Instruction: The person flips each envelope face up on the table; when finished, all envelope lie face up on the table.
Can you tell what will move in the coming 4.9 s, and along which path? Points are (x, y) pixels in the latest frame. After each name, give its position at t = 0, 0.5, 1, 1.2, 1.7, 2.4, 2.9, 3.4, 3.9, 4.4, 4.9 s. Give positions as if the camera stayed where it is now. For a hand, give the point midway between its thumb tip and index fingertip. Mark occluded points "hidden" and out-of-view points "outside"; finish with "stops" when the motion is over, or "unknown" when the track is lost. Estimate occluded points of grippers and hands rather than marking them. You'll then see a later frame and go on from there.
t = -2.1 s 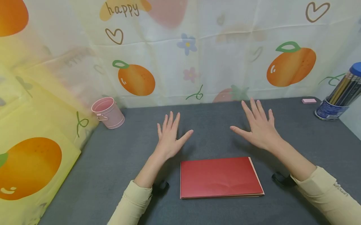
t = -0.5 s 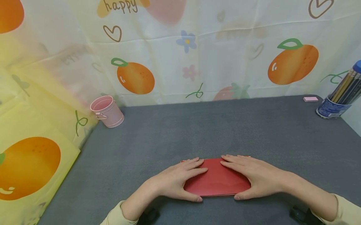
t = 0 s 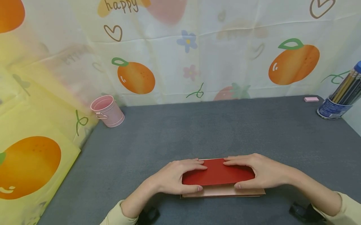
red envelope: (221, 172) (218, 163) (215, 153) (213, 150) (211, 147) (186, 127) (168, 124) (153, 121) (149, 122) stops
left hand: (201, 177) (194, 168) (185, 158) (181, 156) (178, 156) (155, 135) (139, 130) (125, 129) (121, 129) (121, 127) (123, 126)
right hand: (225, 173) (233, 162) (233, 153) (232, 151) (230, 150) (206, 131) (190, 125) (175, 121) (171, 122) (171, 122) (175, 122)

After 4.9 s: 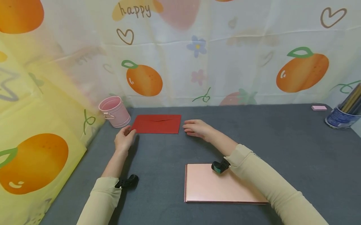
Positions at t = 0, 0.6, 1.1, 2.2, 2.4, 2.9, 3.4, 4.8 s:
pink envelope: (224, 183) (224, 183) (224, 183) (227, 182) (227, 182) (227, 180) (228, 171) (226, 165)
left hand: (130, 127) (171, 135) (201, 168) (202, 187) (202, 187) (202, 185) (199, 177) (189, 171)
right hand: (181, 125) (207, 132) (229, 162) (239, 185) (238, 184) (239, 183) (243, 175) (250, 172)

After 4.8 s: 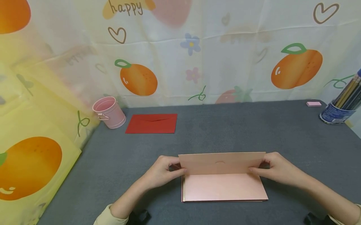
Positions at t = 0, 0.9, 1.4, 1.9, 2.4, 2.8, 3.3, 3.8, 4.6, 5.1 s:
pink envelope: (222, 163) (212, 131) (207, 123) stops
left hand: (185, 171) (177, 133) (176, 127) (178, 126) (182, 127) (183, 128) (183, 131) (198, 163) (200, 185) (200, 183)
right hand: (246, 170) (234, 137) (228, 124) (227, 122) (228, 120) (229, 120) (233, 124) (228, 156) (232, 180) (232, 180)

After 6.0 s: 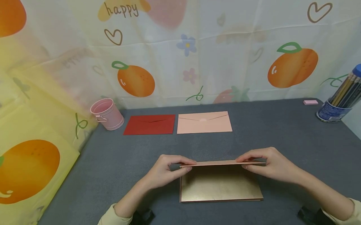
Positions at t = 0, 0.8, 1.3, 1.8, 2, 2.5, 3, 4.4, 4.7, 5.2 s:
pink envelope: (222, 163) (220, 162) (219, 160) (221, 147) (226, 137) (250, 119) (264, 118) stops
left hand: (189, 167) (185, 162) (181, 170) (186, 158) (191, 146) (216, 125) (232, 125) (218, 156) (212, 174) (202, 186)
right hand: (237, 164) (240, 157) (244, 165) (248, 155) (252, 145) (273, 122) (287, 119) (233, 141) (221, 163) (224, 182)

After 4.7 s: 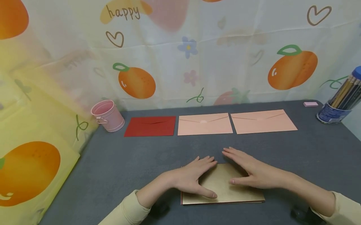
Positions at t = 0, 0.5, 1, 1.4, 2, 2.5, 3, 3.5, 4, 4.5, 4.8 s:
gold envelope: (221, 183) (220, 184) (220, 183) (219, 178) (218, 165) (218, 167) (217, 167) (218, 167) (211, 161) (180, 150) (160, 149)
left hand: (213, 176) (203, 187) (202, 187) (199, 183) (192, 167) (190, 164) (183, 166) (177, 172) (171, 164) (145, 149) (128, 147)
right hand: (222, 165) (225, 184) (225, 184) (227, 181) (233, 167) (234, 166) (239, 166) (240, 170) (232, 163) (205, 149) (187, 147)

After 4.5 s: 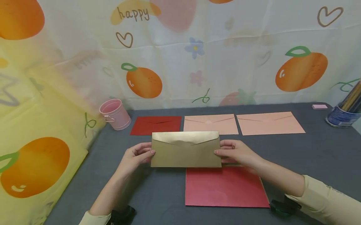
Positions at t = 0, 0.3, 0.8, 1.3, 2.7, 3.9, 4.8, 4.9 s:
gold envelope: (186, 149) (166, 148) (150, 152) stops
red envelope: (226, 186) (226, 186) (226, 186) (226, 186) (226, 186) (226, 183) (228, 176) (229, 173)
left hand: (151, 148) (134, 145) (121, 146) (119, 148) (181, 161) (199, 189) (199, 182) (198, 179)
right hand: (211, 150) (193, 147) (175, 145) (171, 149) (209, 158) (232, 188) (239, 180) (239, 177)

